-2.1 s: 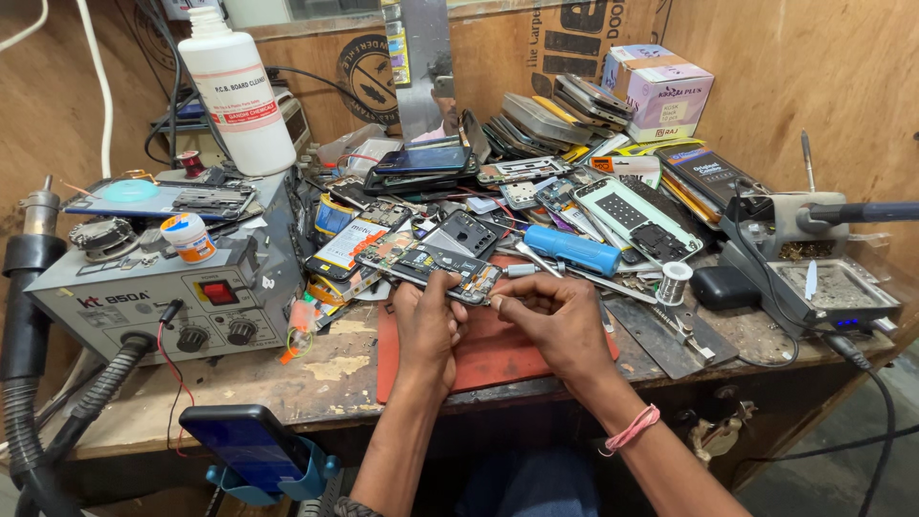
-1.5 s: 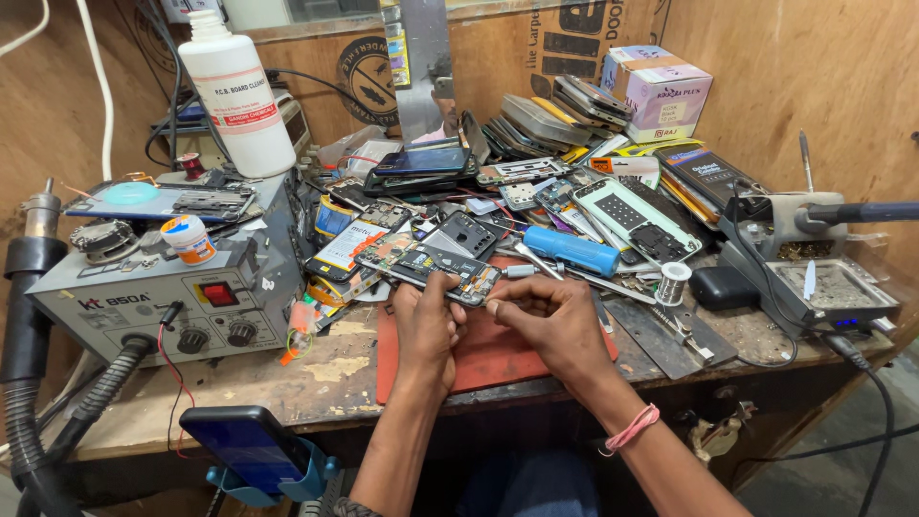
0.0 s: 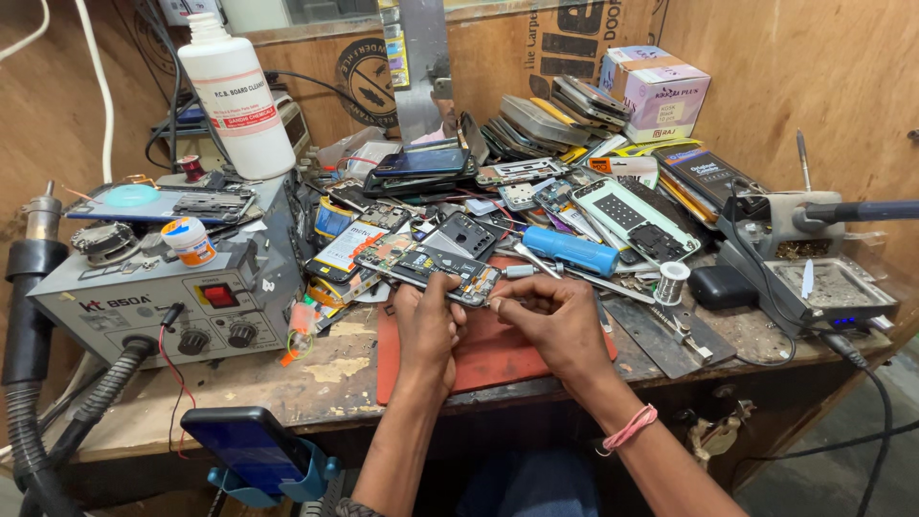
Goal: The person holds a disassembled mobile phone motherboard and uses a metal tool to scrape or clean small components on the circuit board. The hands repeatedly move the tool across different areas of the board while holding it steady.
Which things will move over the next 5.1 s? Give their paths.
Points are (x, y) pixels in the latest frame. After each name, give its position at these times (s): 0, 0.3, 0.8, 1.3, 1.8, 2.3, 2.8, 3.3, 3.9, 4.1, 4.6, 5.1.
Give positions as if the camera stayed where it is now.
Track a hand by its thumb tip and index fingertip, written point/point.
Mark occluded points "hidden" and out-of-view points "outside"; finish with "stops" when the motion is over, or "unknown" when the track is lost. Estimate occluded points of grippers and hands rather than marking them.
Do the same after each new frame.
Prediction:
small metal blade: (488, 300) (485, 303) (490, 298) (488, 300) (487, 301) (492, 299) (511, 286) (508, 287) (489, 296) stops
left hand: (447, 274)/(460, 284) (448, 273)/(459, 284) (448, 274)/(459, 284) (447, 274)/(458, 284) (448, 273)/(461, 284) (440, 274)/(451, 286) (455, 261)/(452, 277) (453, 263)/(451, 259) (450, 265)/(457, 263) (452, 266)/(457, 264) (449, 265)/(452, 265) (452, 265)/(448, 261)
right hand: (499, 306)/(494, 293) (494, 309)/(491, 299) (501, 303)/(497, 293) (500, 305)/(496, 294) (499, 304)/(495, 292) (504, 300)/(500, 292) (520, 284)/(513, 281) (519, 288)/(510, 280) (502, 299)/(498, 285) stops

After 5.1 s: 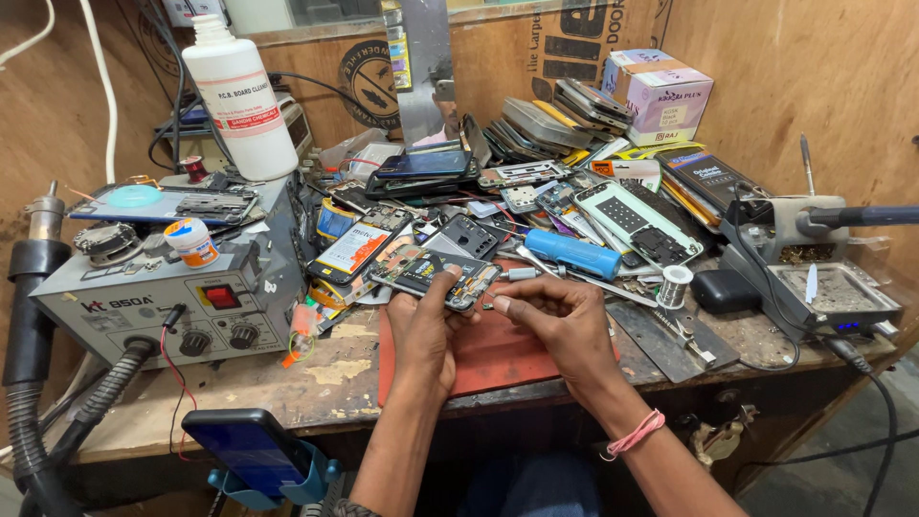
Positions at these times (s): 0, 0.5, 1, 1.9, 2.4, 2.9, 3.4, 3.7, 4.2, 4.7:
small metal blade: (490, 300) (497, 296) (491, 298) (496, 298) (493, 304) (499, 300) (497, 300) (504, 295) (514, 289) (511, 291)
left hand: (454, 267)/(450, 263) (458, 269)/(461, 271) (454, 268)/(457, 269) (456, 269)/(455, 269) (457, 268)/(458, 271) (462, 271)/(464, 274) stops
right hand: (500, 306)/(497, 290) (505, 297)/(503, 288) (500, 306)/(500, 290) (503, 303)/(502, 288) (502, 308)/(502, 299) (510, 303)/(506, 291) (508, 303)/(506, 293) (514, 297)/(512, 288) (523, 289)/(520, 284) (518, 290)/(517, 283)

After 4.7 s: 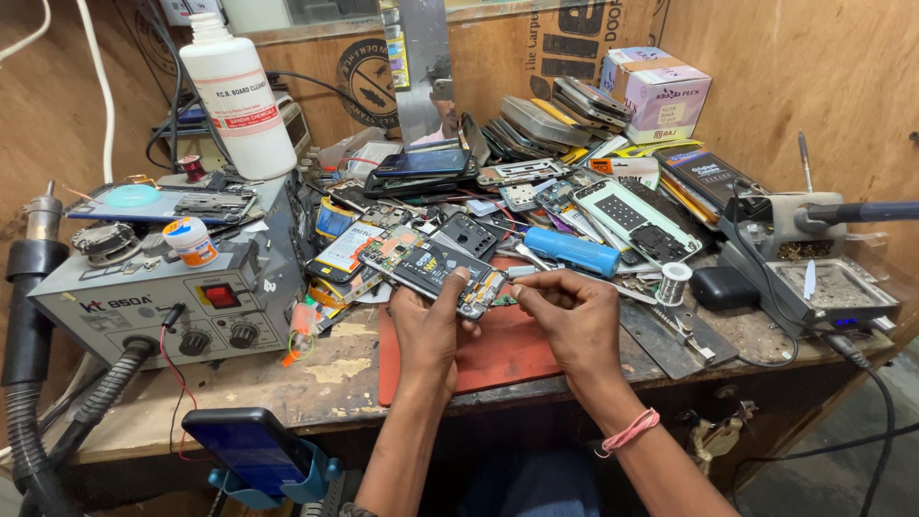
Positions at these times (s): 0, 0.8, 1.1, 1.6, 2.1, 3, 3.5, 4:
small metal blade: (510, 289) (511, 289) (504, 297) (496, 304) (500, 291) stops
right hand: (517, 288)/(516, 281) (516, 289)/(515, 285) (512, 300)/(509, 291) (506, 306)/(504, 296) (509, 295)/(509, 285) (512, 292)/(512, 284) (506, 301)/(504, 287) (510, 295)/(512, 283)

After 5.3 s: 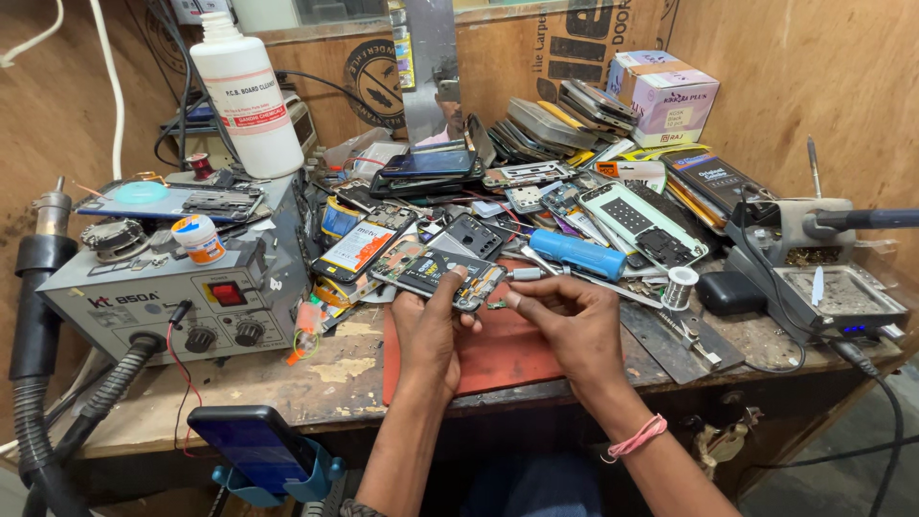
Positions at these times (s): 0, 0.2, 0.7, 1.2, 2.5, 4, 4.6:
small metal blade: (504, 294) (506, 293) (500, 294) (500, 297) (506, 292) (514, 332) (514, 332)
right hand: (512, 300)/(513, 284) (513, 296)/(513, 281) (509, 301)/(508, 288) (509, 302)/(508, 288) (515, 295)/(513, 288) (541, 297)/(524, 281) (550, 282)/(559, 270)

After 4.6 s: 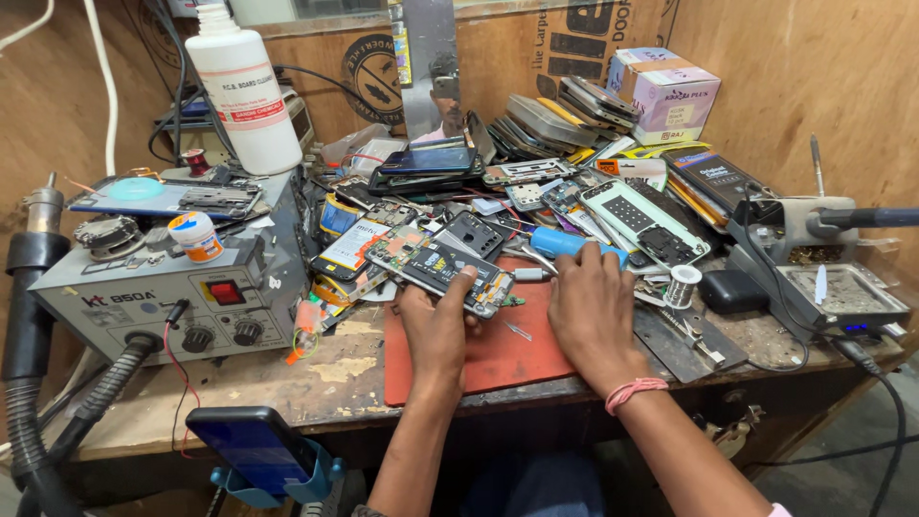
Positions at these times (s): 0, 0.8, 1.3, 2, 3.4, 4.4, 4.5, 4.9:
left hand: (469, 269)/(466, 275) (473, 267)/(461, 263) (480, 274)/(473, 265) (495, 281)/(490, 275) stops
right hand: (554, 281)/(563, 268) (540, 260)/(537, 259) (522, 275)/(518, 271) (516, 282)/(519, 281) (524, 273)/(527, 272) (521, 281)/(524, 287) (525, 277)/(527, 282) (523, 284)/(526, 290)

